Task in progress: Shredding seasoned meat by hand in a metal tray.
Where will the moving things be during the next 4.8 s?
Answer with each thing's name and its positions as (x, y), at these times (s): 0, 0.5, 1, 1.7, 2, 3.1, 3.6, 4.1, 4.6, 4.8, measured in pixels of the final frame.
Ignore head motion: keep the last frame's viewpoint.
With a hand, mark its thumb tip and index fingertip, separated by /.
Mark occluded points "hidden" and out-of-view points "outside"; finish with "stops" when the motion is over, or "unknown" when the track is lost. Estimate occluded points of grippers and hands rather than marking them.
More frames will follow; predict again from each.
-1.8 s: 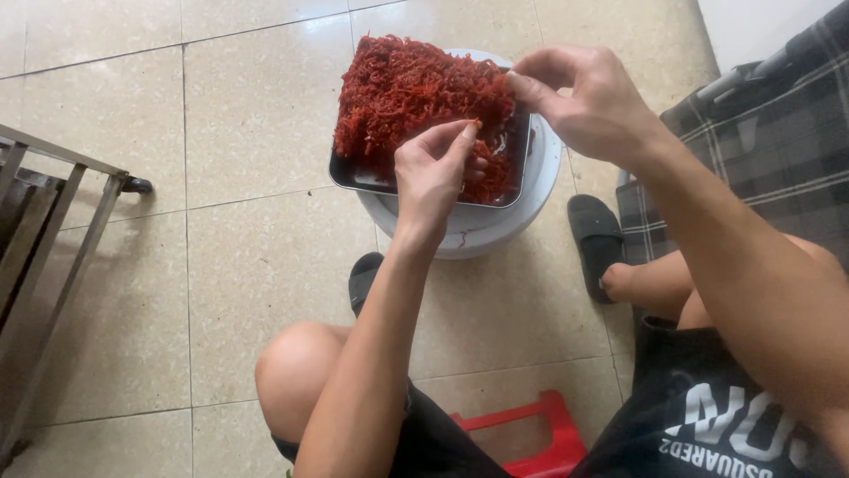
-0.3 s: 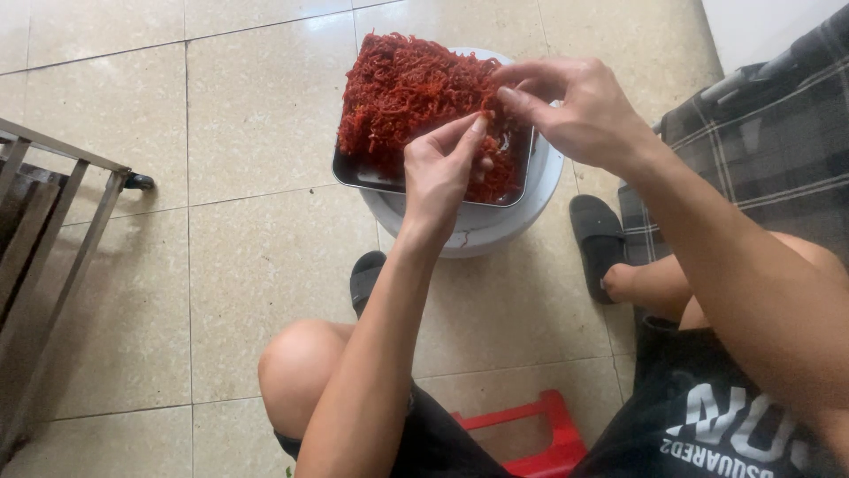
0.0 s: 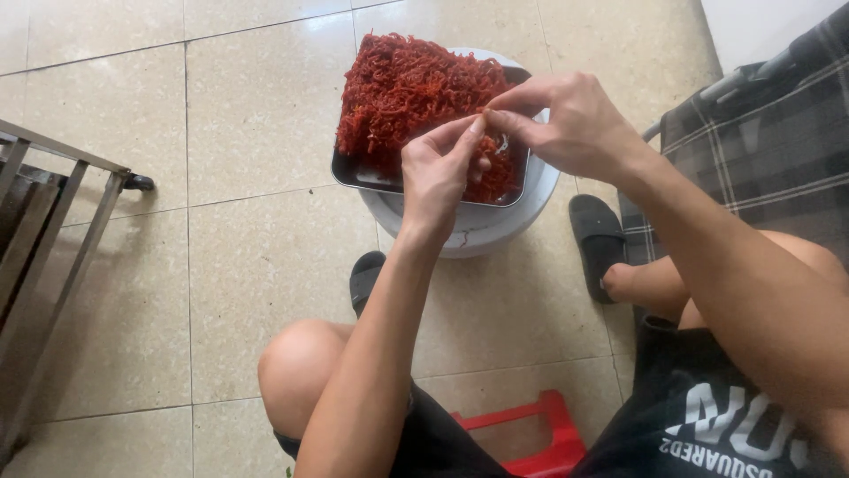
small piece of red seasoned meat: (486, 114) (480, 115) (506, 113) (494, 123) (492, 119) (480, 137) (484, 113) (481, 117) (484, 127) (482, 130)
left hand: (480, 125)/(488, 119) (462, 124)/(469, 120) (496, 146)/(496, 149) (488, 132)/(494, 129) (480, 134)/(484, 130) (466, 131)/(476, 116) (473, 126)/(476, 107) (474, 127)/(465, 102) (467, 127)/(473, 113) (468, 132)/(476, 115)
right hand: (495, 120)/(487, 109) (504, 98)/(503, 105) (517, 106)/(510, 97) (502, 124)/(497, 122) (512, 114)/(503, 105) (507, 130)/(498, 117) (500, 115)/(493, 114) (503, 123)/(493, 122) (510, 126)/(503, 114) (506, 126)/(500, 115)

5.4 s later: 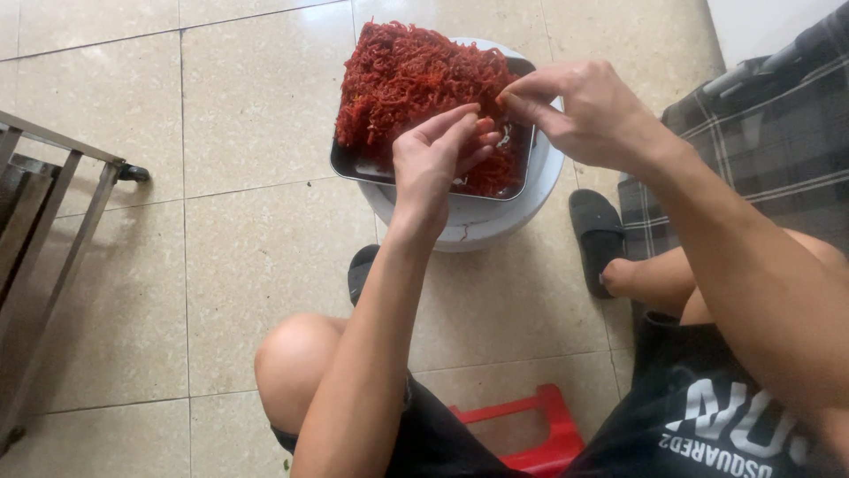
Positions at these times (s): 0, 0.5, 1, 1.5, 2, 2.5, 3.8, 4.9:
small piece of red seasoned meat: (483, 125) (485, 131) (490, 132) (479, 130) (482, 126) (489, 110) (500, 110) (487, 115)
left hand: (469, 119)/(475, 105) (472, 137)/(480, 110) (476, 132)/(475, 98) (465, 134)/(459, 88) (467, 125)/(484, 106) (482, 126)/(486, 109) (506, 126)/(495, 107) (474, 121)/(472, 103)
right hand: (512, 107)/(501, 100) (502, 141)/(492, 126) (507, 130)/(498, 124) (492, 130)/(488, 124) (496, 119)/(491, 112) (505, 110)/(497, 100) (511, 113)/(502, 103) (510, 119)/(499, 106)

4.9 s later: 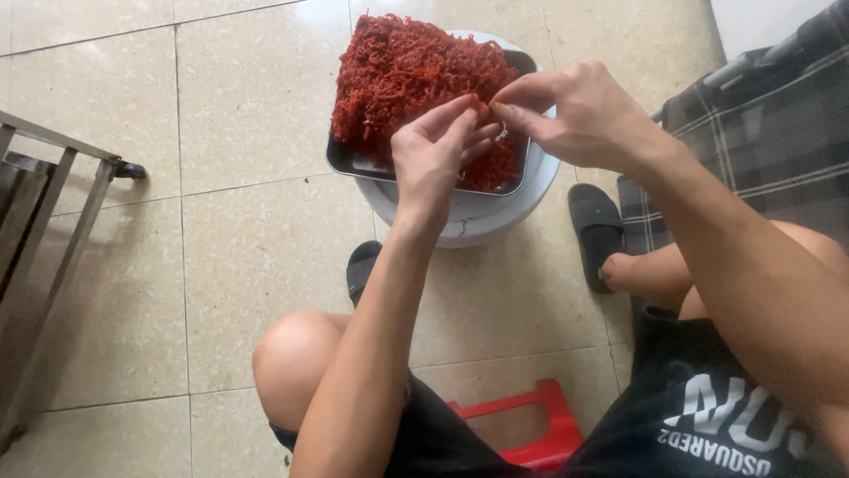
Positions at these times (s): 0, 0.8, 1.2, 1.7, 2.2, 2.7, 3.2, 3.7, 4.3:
left hand: (470, 115)/(468, 97) (475, 118)/(482, 112) (483, 115)/(491, 118) (482, 119)/(482, 111) (478, 112)/(482, 103) (465, 108)/(465, 98) (483, 117)/(484, 105) (471, 111)/(472, 99) (481, 119)/(484, 102)
right hand: (506, 113)/(495, 100) (510, 107)/(497, 95) (504, 109)/(494, 99) (502, 110)/(491, 102) (509, 107)/(499, 97) (518, 106)/(497, 76) (503, 108)/(495, 101) (507, 98)/(501, 87) (499, 106)/(499, 108)

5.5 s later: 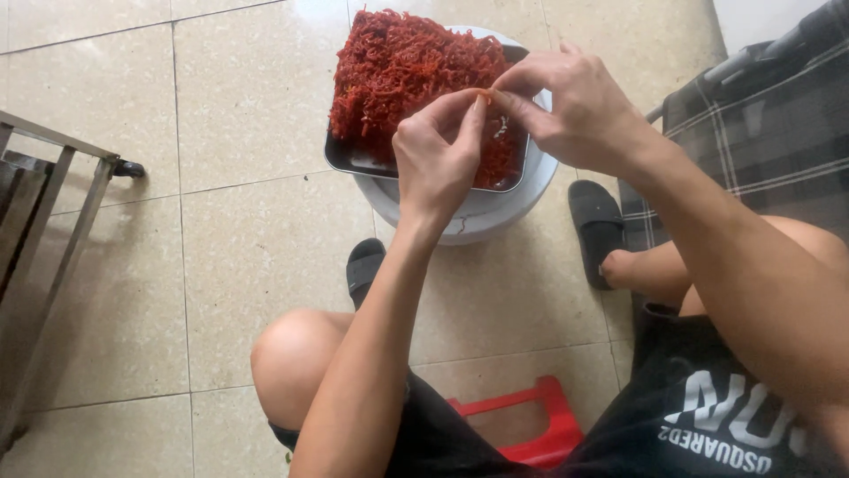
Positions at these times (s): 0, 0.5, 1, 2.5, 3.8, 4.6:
left hand: (484, 107)/(487, 92) (488, 109)/(485, 86) (468, 107)/(467, 89) (451, 89)/(476, 94) (461, 135)/(466, 124) (461, 146)/(465, 153)
right hand: (499, 103)/(494, 100) (498, 102)/(496, 100) (516, 63)/(518, 71) (518, 122)/(490, 99) (513, 103)/(506, 96) (503, 113)/(505, 124)

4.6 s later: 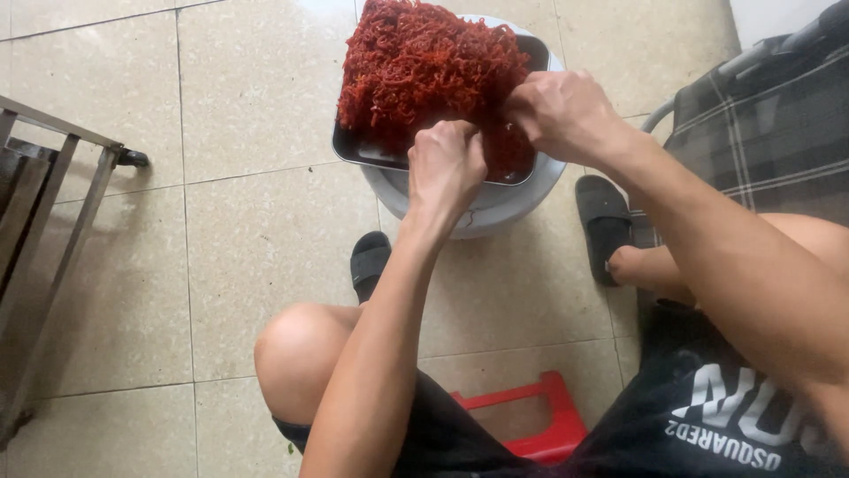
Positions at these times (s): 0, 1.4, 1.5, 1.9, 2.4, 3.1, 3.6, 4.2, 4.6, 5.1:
small strip of red seasoned meat: hidden (504, 92) (504, 98) (505, 99) (503, 98) (494, 98) (503, 103) (513, 120) hidden hidden
left hand: (473, 138)/(476, 145) (510, 128)/(494, 118) (517, 115)/(498, 105) (506, 120)/(494, 115) (500, 104)/(503, 103) (483, 110)/(484, 103) (492, 111)/(504, 109) (484, 131)/(486, 140) (498, 154)/(497, 150) (505, 138)/(496, 137)
right hand: (516, 105)/(517, 116) (517, 96)/(508, 85) (516, 97)/(507, 87) (515, 96)/(507, 87) (515, 98)/(507, 92) (534, 61)/(536, 67) (511, 102)/(510, 92) (528, 114)/(524, 110) (530, 145)/(515, 139) (515, 67)/(513, 56)

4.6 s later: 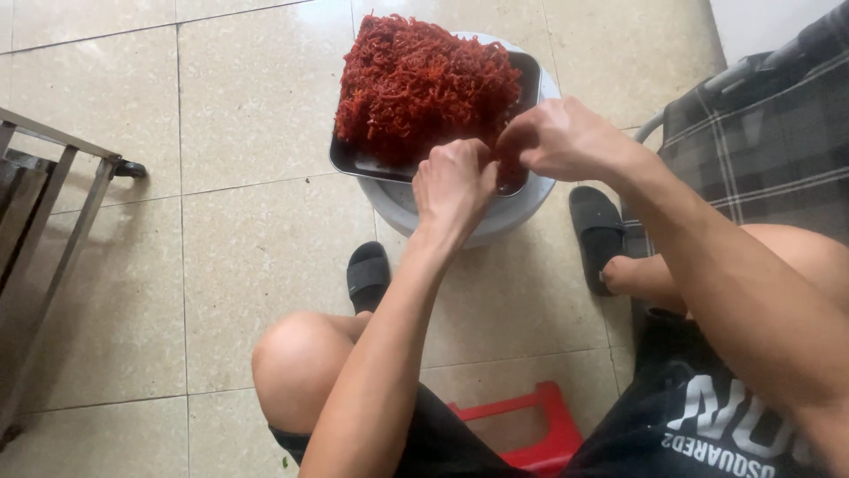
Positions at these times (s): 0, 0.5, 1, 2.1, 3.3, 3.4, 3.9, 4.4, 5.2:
clump of red shredded meat: hidden (504, 75) (520, 69) (472, 115) (469, 109) (468, 109) (469, 104) (481, 102) (477, 107)
left hand: (492, 166)/(491, 161) (498, 150)/(489, 149) (488, 134)/(476, 130) (459, 102)/(484, 102) (439, 91)/(478, 89) (438, 74)/(496, 91) (451, 85)/(473, 90) (469, 78)/(485, 56) (452, 50)/(499, 66)
right hand: (522, 157)/(508, 151) (507, 82)/(505, 72) (539, 71)/(536, 53) (518, 81)/(536, 57) (490, 101)/(496, 82) (483, 119)/(480, 102) (493, 103)/(480, 83) (511, 90)/(502, 82) (515, 70)/(505, 64)

